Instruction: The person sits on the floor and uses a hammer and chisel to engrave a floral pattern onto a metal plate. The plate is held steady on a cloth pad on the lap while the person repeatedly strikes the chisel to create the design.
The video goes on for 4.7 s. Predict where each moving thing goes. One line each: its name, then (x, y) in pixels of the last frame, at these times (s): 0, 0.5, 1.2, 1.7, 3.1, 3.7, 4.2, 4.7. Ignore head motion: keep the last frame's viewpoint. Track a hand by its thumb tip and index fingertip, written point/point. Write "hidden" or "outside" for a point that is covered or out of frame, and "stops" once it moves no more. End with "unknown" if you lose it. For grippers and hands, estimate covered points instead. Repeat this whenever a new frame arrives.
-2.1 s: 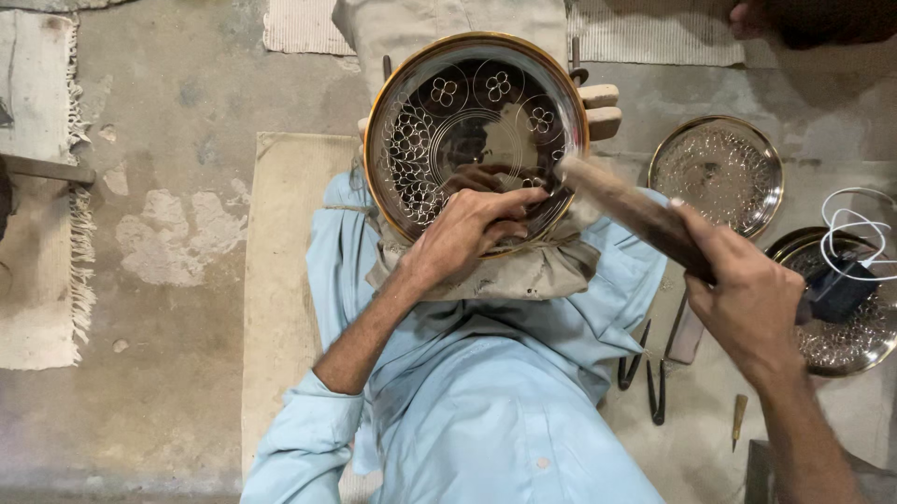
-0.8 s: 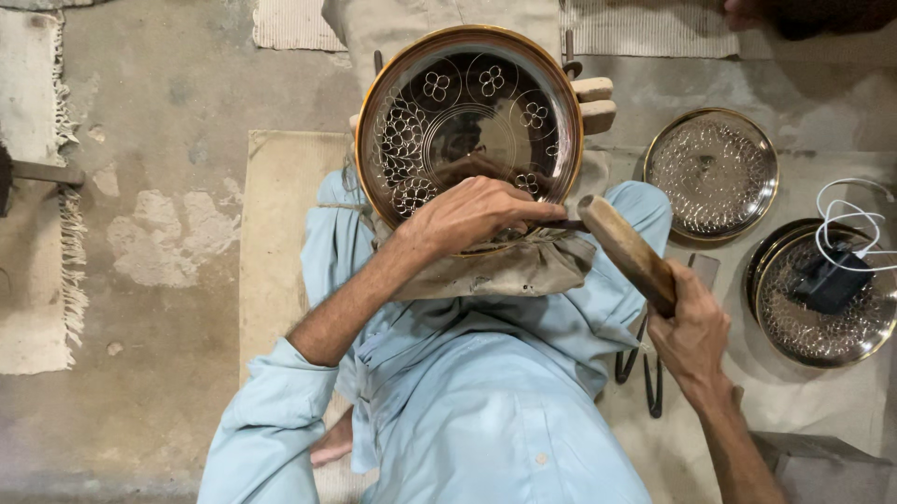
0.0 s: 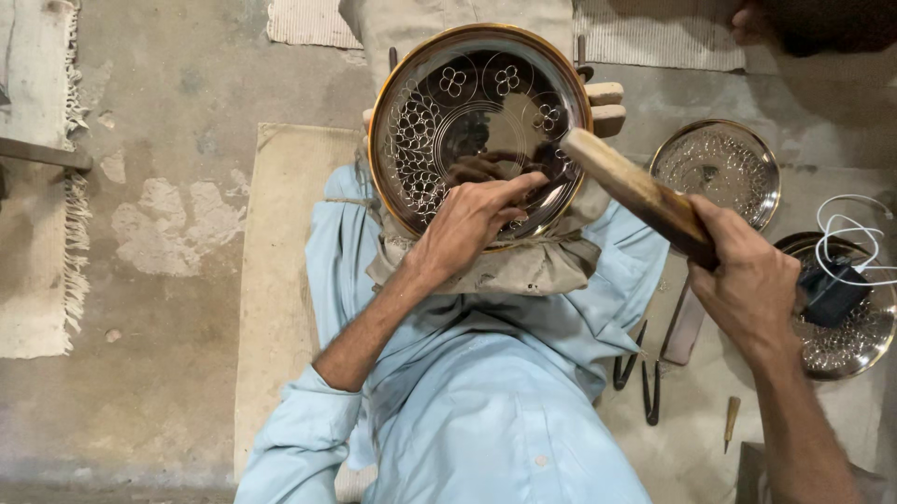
wooden mallet stick: (648, 200) (654, 186) (599, 134) (582, 115) (642, 156) (669, 183) (716, 222) (708, 242)
small metal chisel: (537, 192) (496, 188) (477, 192) (485, 191) (519, 186) (540, 196) (558, 208) (555, 219)
left hand: (516, 213)/(547, 168) (507, 209)/(490, 166) (503, 205)/(478, 184) (502, 206)/(480, 172) (520, 210)/(517, 167) (527, 218)/(543, 175) (518, 229)/(564, 191) (521, 242)/(565, 201)
right hand: (695, 255)/(698, 205) (666, 250)/(685, 181) (640, 157)/(598, 110) (665, 156)/(611, 79) (711, 222)/(698, 142) (694, 243)/(713, 174) (684, 264)/(732, 212) (670, 277)/(718, 234)

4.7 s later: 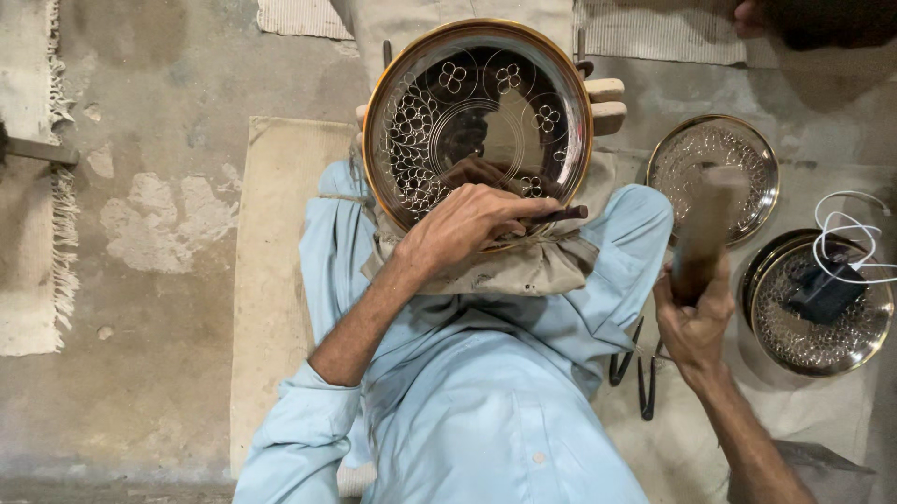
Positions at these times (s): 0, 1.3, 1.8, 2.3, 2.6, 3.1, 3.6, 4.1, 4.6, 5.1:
wooden mallet stick: (705, 238) (576, 120) (554, 120) (556, 117) (584, 129) (554, 122) (578, 118) (618, 130) (664, 188) (715, 263)
small metal chisel: (552, 216) (466, 200) (460, 200) (461, 199) (464, 199) (462, 204) (474, 191) (509, 183) (535, 196) (555, 217)
left hand: (517, 239)/(562, 198) (488, 214)/(464, 188) (487, 213)/(454, 185) (489, 213)/(444, 177) (492, 209)/(457, 185) (490, 215)/(464, 197) (498, 208)/(476, 187) (512, 208)/(503, 166) (525, 215)/(541, 175) (522, 236)/(558, 205)
right hand: (667, 273)/(715, 231) (634, 148)/(595, 85) (602, 122)/(546, 82) (607, 124)/(549, 76) (633, 132)/(571, 99) (615, 136)/(551, 92) (626, 119)/(560, 81) (683, 166)/(646, 99) (691, 231)/(703, 164) (674, 277)/(725, 248)

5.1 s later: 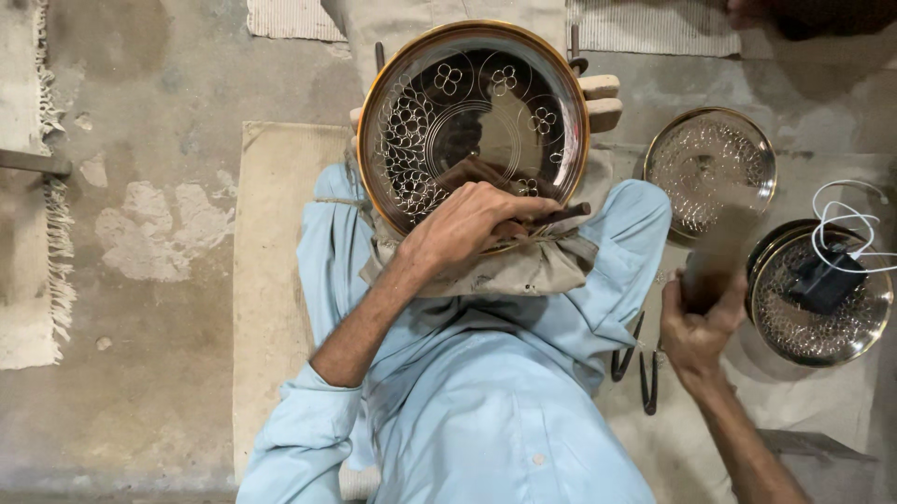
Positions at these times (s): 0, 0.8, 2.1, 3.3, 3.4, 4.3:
wooden mallet stick: (718, 259) (666, 195) (647, 244) (692, 177) (695, 172) (677, 175)
small metal chisel: (555, 216) (529, 176) (559, 198) (541, 184) (541, 185) (513, 182)
left hand: (522, 236)/(558, 204) (521, 203)/(526, 155) (529, 219)/(570, 186) (521, 210)/(541, 163) (518, 209)/(542, 162) (509, 207)/(524, 157)
right hand: (676, 274)/(727, 244) (684, 260)/(700, 191) (658, 292)/(681, 238) (684, 229)/(728, 178) (678, 230)/(721, 172) (677, 221)/(714, 161)

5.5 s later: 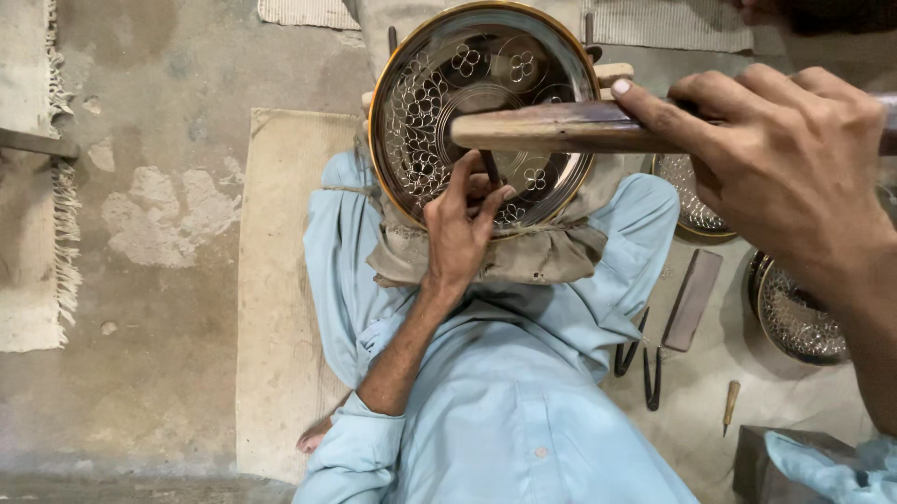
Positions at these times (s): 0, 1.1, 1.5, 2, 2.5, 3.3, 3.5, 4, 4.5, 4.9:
wooden mallet stick: (631, 127) (615, 126) (617, 116) (629, 128) (648, 178) (660, 230) (707, 237) (706, 194) (730, 110) (604, 130)
small metal chisel: (491, 169) (488, 171) (498, 159) (519, 161) (557, 178) (572, 201) (574, 200) (558, 180) (531, 167) (526, 162)
left hand: (507, 190)/(482, 148) (505, 187)/(470, 142) (508, 183)/(485, 142) (518, 190)/(516, 143) (531, 197)/(564, 154) (533, 206)/(582, 182) (535, 202)/(583, 183) (520, 195)/(560, 162) (515, 191)/(528, 143) (510, 191)/(519, 141)
right hand: (700, 138)/(629, 101) (688, 134)/(630, 82) (672, 146)/(645, 85) (683, 158)/(661, 96) (706, 228)/(702, 170) (641, 277)/(670, 250) (638, 264)/(661, 261) (648, 241)/(672, 223) (664, 192)/(704, 157) (665, 190)/(665, 134)

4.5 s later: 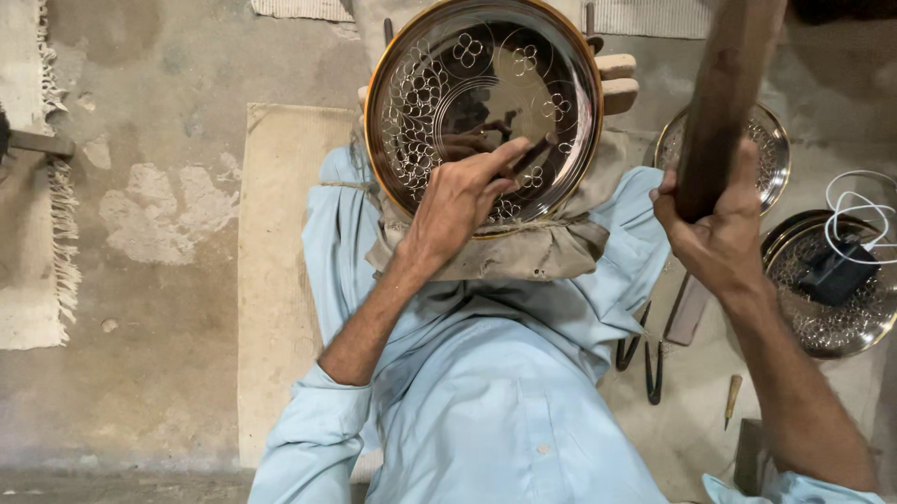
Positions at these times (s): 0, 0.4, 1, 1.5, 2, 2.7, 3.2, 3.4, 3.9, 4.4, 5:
wooden mallet stick: (726, 98) (599, 121) (594, 117) (570, 104) (582, 113) (640, 84) (681, 104) (653, 135) (644, 185) (652, 235) (642, 178)
small metal chisel: (526, 161) (520, 156) (496, 158) (486, 155) (487, 154) (519, 153) (531, 155) (533, 162) (563, 185) (568, 203) (559, 178)
left hand: (510, 186)/(521, 137) (505, 186)/(512, 135) (497, 176)/(491, 134) (501, 174)/(480, 133) (499, 173)/(480, 134) (513, 180)/(516, 129) (514, 179)/(528, 135) (519, 187)/(535, 137) (530, 201)/(573, 172) (531, 189)/(576, 186) (523, 187)/(564, 160)
right hand: (661, 183)/(701, 146) (662, 181)/(660, 124) (655, 183)/(649, 115) (657, 130)/(619, 80) (651, 125)/(585, 78) (661, 164)/(673, 91) (677, 176)/(701, 131) (687, 196)/(704, 162) (662, 253)/(683, 208) (630, 255)/(653, 236) (640, 237)/(664, 209)

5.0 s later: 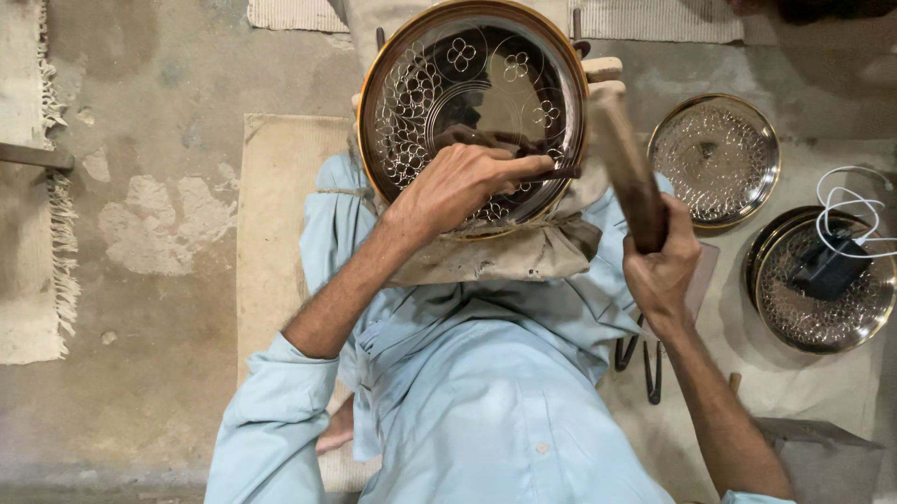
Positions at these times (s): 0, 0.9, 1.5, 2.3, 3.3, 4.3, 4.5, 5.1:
wooden mallet stick: (631, 175) (569, 110) (546, 103) (528, 89) (532, 85) (661, 149) (615, 172) (682, 129)
small metal chisel: (547, 175) (495, 147) (488, 146) (463, 145) (482, 141) (535, 174) (535, 180) (519, 159)
left hand: (512, 184)/(551, 156) (486, 176)/(486, 128) (480, 179)/(479, 131) (477, 169)/(453, 123) (488, 169)/(472, 123) (506, 192)/(545, 160) (507, 194)/(549, 166) (497, 173)/(531, 138)
right hand: (630, 234)/(652, 205) (635, 172)/(608, 107) (625, 143)/(600, 88) (616, 131)/(580, 62) (623, 146)/(595, 79) (627, 214)/(652, 194) (629, 227)/(642, 203) (623, 203)/(641, 171)

